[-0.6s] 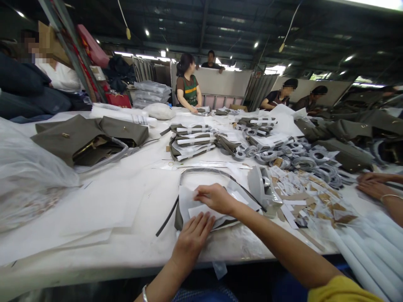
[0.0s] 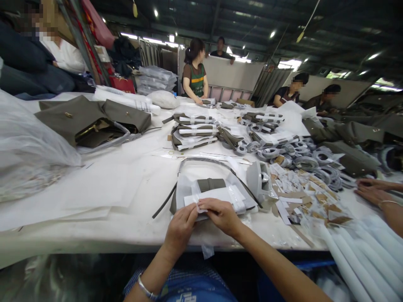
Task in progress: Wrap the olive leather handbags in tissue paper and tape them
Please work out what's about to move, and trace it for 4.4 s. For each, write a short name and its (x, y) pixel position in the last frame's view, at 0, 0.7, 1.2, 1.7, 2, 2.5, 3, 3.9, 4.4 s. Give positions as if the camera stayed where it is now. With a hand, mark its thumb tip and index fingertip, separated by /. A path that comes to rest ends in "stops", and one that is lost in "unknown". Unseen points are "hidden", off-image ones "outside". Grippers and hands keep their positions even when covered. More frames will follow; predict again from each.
olive handbag wrapped in white tissue: (211, 195) (211, 195) (211, 195) (211, 195) (211, 195) (211, 195) (211, 195) (212, 195) (205, 184)
narrow white tissue strip: (198, 206) (200, 222) (201, 223) (192, 191) (192, 191) (192, 233) (200, 241) (204, 211) (199, 200)
left hand: (197, 217)/(200, 208) (192, 215)/(203, 204) (191, 215)/(204, 203) (194, 216)/(203, 205) (195, 216)/(203, 206) (192, 213)/(201, 202) (191, 213)/(201, 203) (187, 211)/(200, 199) (187, 204)/(198, 190)
right hand: (205, 209)/(198, 209) (211, 238)/(206, 231) (198, 243)/(193, 243) (199, 184)/(198, 181) (190, 188)/(189, 190) (199, 254)/(195, 237) (198, 254)/(192, 255) (205, 221)/(201, 222) (203, 245)/(198, 245)

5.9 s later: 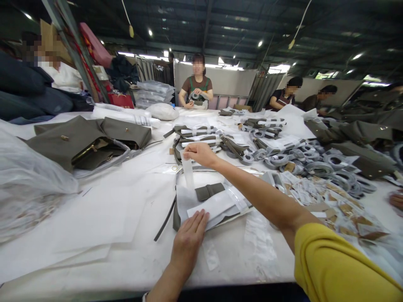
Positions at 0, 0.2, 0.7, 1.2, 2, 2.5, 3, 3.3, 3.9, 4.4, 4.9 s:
narrow white tissue strip: (188, 170) (199, 196) (204, 226) (208, 235) (209, 241) (211, 237) (207, 229) (207, 227) (208, 226) stops
left hand: (198, 227)/(208, 214) (201, 228)/(208, 215) (199, 229)/(203, 216) (198, 231)/(209, 217) (199, 232)/(210, 219) (201, 234)/(211, 220) (200, 240)/(211, 219) (207, 238)/(210, 221) (204, 234)/(210, 222) stops
right hand: (185, 155)/(185, 158) (198, 190)/(196, 191) (213, 239)/(207, 241) (217, 275)/(211, 255) (222, 267)/(212, 271) (222, 248)/(216, 240) (214, 241)/(211, 241) (213, 239)/(210, 239) (216, 241)/(212, 242) (217, 295)/(208, 264) (217, 265)/(208, 262)

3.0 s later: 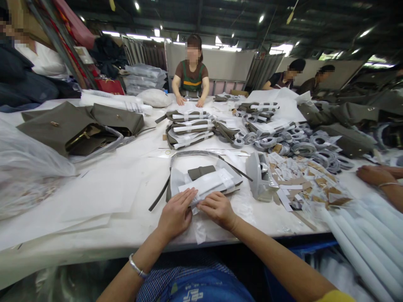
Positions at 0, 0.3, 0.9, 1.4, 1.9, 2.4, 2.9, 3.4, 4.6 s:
left hand: (189, 208)/(198, 191) (194, 206)/(198, 193) (192, 203)/(198, 194) (193, 204)/(198, 194) (193, 204)/(198, 193) (191, 208)/(200, 198) (191, 208)/(195, 202) (190, 209)/(198, 201) (194, 211)/(197, 198)
right hand: (200, 207)/(198, 208) (200, 207)/(197, 207) (202, 208)/(199, 209) (203, 247)/(196, 226) (204, 226)/(195, 224) (209, 232)/(199, 235) (196, 196)/(196, 198) (192, 192)/(197, 191) (276, 170)/(273, 171)

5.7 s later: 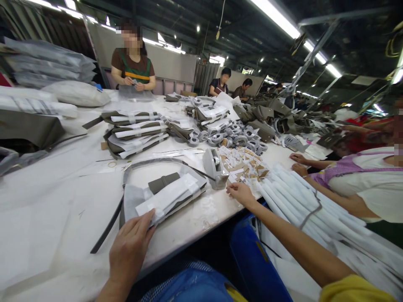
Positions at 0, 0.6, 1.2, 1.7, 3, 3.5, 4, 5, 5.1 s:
olive handbag wrapped in white tissue: (166, 195) (166, 195) (166, 195) (166, 195) (166, 195) (166, 195) (166, 195) (149, 208) (155, 205)
piece of clear tape: (225, 186) (176, 207) (152, 211) (154, 210) hidden hidden hidden hidden hidden
right hand: (227, 188)/(227, 191) (180, 209)/(185, 206) (153, 210)/(155, 205) (151, 210)/(151, 203) (148, 201)/(143, 192) (153, 214)/(136, 183) (144, 192)/(142, 188) (190, 174)/(197, 159) (192, 180)/(196, 167)

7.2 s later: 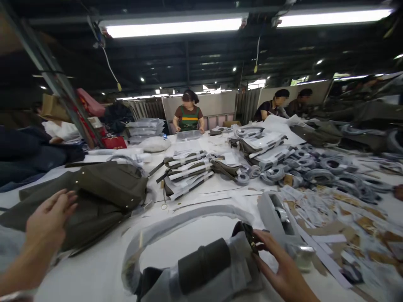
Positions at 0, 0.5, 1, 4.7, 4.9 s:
olive handbag wrapped in white tissue: (201, 273) hidden hidden outside outside
coiled tissue-wrapped strap: (242, 178) (244, 176) (241, 176) (174, 237) (173, 243)
brown and white paper strip: hidden hidden hidden (332, 249) (234, 289)
right hand: (258, 254)/(252, 231) (245, 183)/(243, 181) (242, 183)/(245, 179) (346, 269)/(329, 253) outside

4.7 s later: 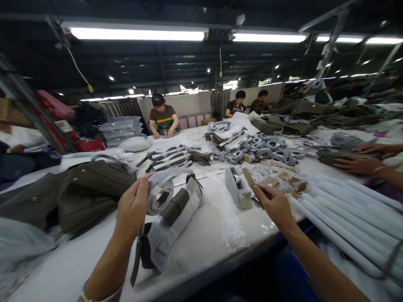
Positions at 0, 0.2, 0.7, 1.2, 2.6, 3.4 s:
olive handbag wrapped in white tissue: (173, 218) (170, 218) (170, 222) (168, 228) stops
coiled tissue-wrapped strap: (160, 195) (159, 198) (164, 195) (168, 200) (166, 208) (163, 220)
brown and white paper strip: (251, 182) (192, 196) (165, 199) (163, 196) (159, 199) (158, 204)
left hand: (146, 178)/(151, 175) (147, 179)/(153, 176) (157, 185)/(162, 177) (158, 195)/(164, 183) (157, 205)/(160, 195) (154, 210)/(159, 198)
right hand: (253, 188)/(251, 186) (203, 205)/(200, 208) (167, 196)/(165, 207) (162, 193)/(161, 199) (165, 201)/(161, 205) (161, 202)/(161, 207)

